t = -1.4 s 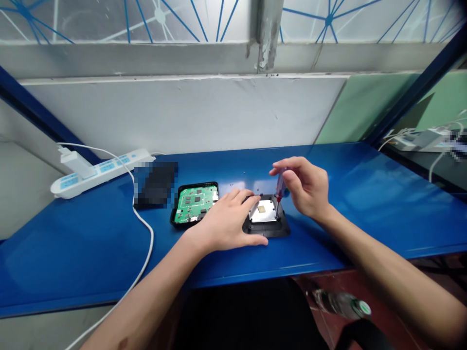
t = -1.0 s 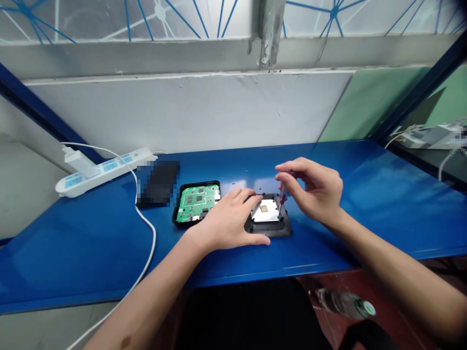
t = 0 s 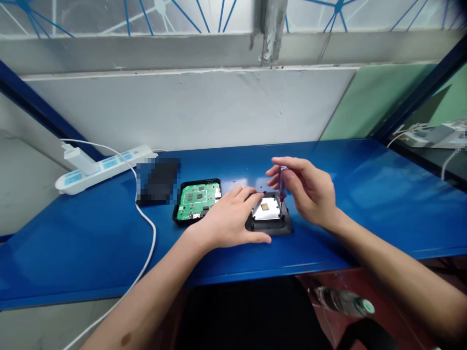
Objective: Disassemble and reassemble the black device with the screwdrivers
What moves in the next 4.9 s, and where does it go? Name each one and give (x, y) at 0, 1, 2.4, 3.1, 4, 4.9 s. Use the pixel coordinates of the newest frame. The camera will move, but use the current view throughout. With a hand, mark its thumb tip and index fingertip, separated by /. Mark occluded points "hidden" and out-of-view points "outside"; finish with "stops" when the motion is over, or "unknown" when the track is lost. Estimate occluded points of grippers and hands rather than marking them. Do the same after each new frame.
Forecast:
right hand: (286, 175)/(273, 163) (294, 167)/(282, 161) (294, 169)/(286, 168) (297, 175)/(281, 173) (277, 183)/(279, 174) (299, 172)/(282, 172)

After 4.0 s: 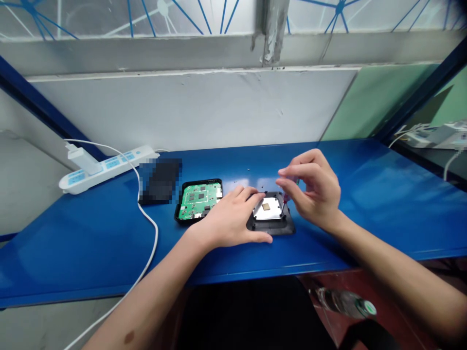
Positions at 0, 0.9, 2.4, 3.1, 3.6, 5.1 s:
small red and blue screwdriver: (287, 195) (290, 189) (286, 189) (287, 190) (289, 190) (281, 170)
left hand: (274, 242)/(266, 197) (275, 242)/(267, 197) (274, 242)/(265, 197) (273, 242)/(266, 197) (274, 242)/(266, 197) (277, 224)/(265, 191)
right hand: (278, 183)/(280, 174) (300, 172)/(283, 172) (286, 173)/(280, 159) (287, 171)/(282, 162) (290, 171)/(284, 163) (290, 160)/(292, 156)

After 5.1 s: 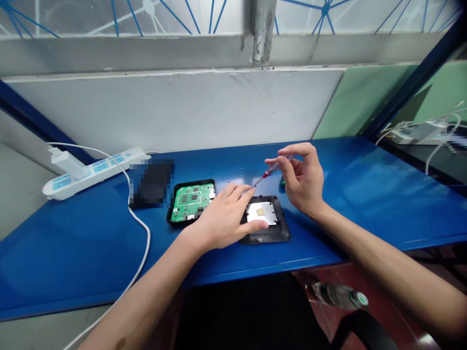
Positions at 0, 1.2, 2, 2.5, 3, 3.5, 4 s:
small red and blue screwdriver: (272, 169) (266, 184) (262, 187) (252, 191) (250, 192) (253, 191) (255, 186)
left hand: (269, 223)/(258, 191) (275, 250)/(260, 198) (275, 249)/(259, 201) (275, 250)/(262, 196) (275, 250)/(263, 199) stops
right hand: (280, 159)/(282, 155) (266, 178)/(267, 165) (264, 181)/(264, 168) (247, 184)/(244, 175) (254, 186)/(241, 177) (255, 184)/(247, 170) (248, 190)/(246, 178)

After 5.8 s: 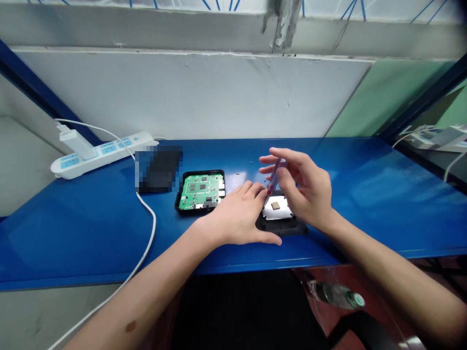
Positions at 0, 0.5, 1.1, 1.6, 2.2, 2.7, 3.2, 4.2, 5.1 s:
small red and blue screwdriver: (273, 179) (272, 180) (277, 177) (273, 183) (274, 181) (275, 179) (277, 178) (276, 178) (291, 167)
left hand: (284, 244)/(270, 196) (284, 244)/(270, 195) (284, 245)/(269, 198) (284, 245)/(274, 193) (284, 245)/(275, 193) (285, 245)/(271, 197) (284, 244)/(272, 198) (284, 244)/(273, 193) (272, 215)/(268, 196)
right hand: (280, 172)/(269, 153) (273, 173)/(268, 157) (264, 182)/(269, 167) (273, 176)/(270, 168) (272, 176)/(266, 166) (282, 171)/(268, 159) (285, 171)/(276, 153) (280, 172)/(271, 162) (297, 152)/(295, 138)

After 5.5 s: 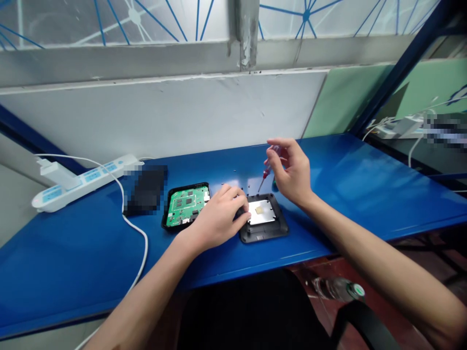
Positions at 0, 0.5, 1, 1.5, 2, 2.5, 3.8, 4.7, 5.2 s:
small red and blue screwdriver: (267, 170) (270, 168) (272, 169) (271, 170) (274, 155) hidden hidden (276, 195) (276, 195)
silver metal plate with thermal pad: (260, 211) (260, 211) (260, 211) (260, 211) (260, 211) (260, 211) (258, 207) (251, 198) (250, 194)
left hand: (250, 212)/(247, 215) (248, 211)/(246, 215) (243, 200)/(242, 205) (232, 186)/(232, 189) (263, 248)/(257, 199) (261, 247)/(256, 202) (262, 248)/(252, 190) (247, 207)/(248, 186) (248, 205)/(245, 184)
right hand: (269, 153)/(267, 144) (269, 152)/(266, 144) (267, 153)/(264, 146) (264, 156)/(259, 148) (262, 156)/(264, 149) (259, 176)/(259, 173) (262, 220)/(259, 200) (257, 212)/(254, 186) (259, 208)/(256, 181)

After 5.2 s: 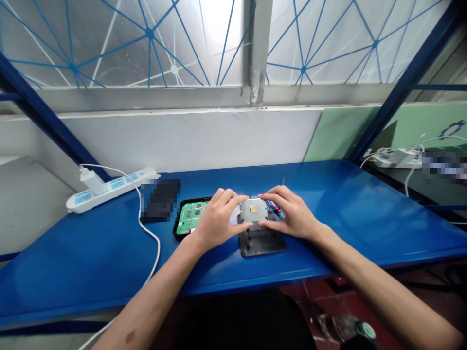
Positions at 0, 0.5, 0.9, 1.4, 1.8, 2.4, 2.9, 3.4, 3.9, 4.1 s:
silver metal plate with thermal pad: (253, 210) (255, 207) (255, 207) (251, 215) (254, 213) (259, 220) (254, 210) stops
left hand: (251, 219)/(249, 200) (247, 217)/(245, 197) (247, 217)/(245, 197) (252, 223)/(250, 204) (262, 226)/(255, 201) (262, 234)/(260, 208) (252, 221)/(248, 203) (248, 219)/(246, 202) stops
right hand: (260, 223)/(259, 198) (262, 219)/(260, 194) (262, 219)/(261, 195) (256, 232)/(256, 202) (257, 238)/(254, 199) (255, 236)/(253, 209) (263, 221)/(260, 200) stops

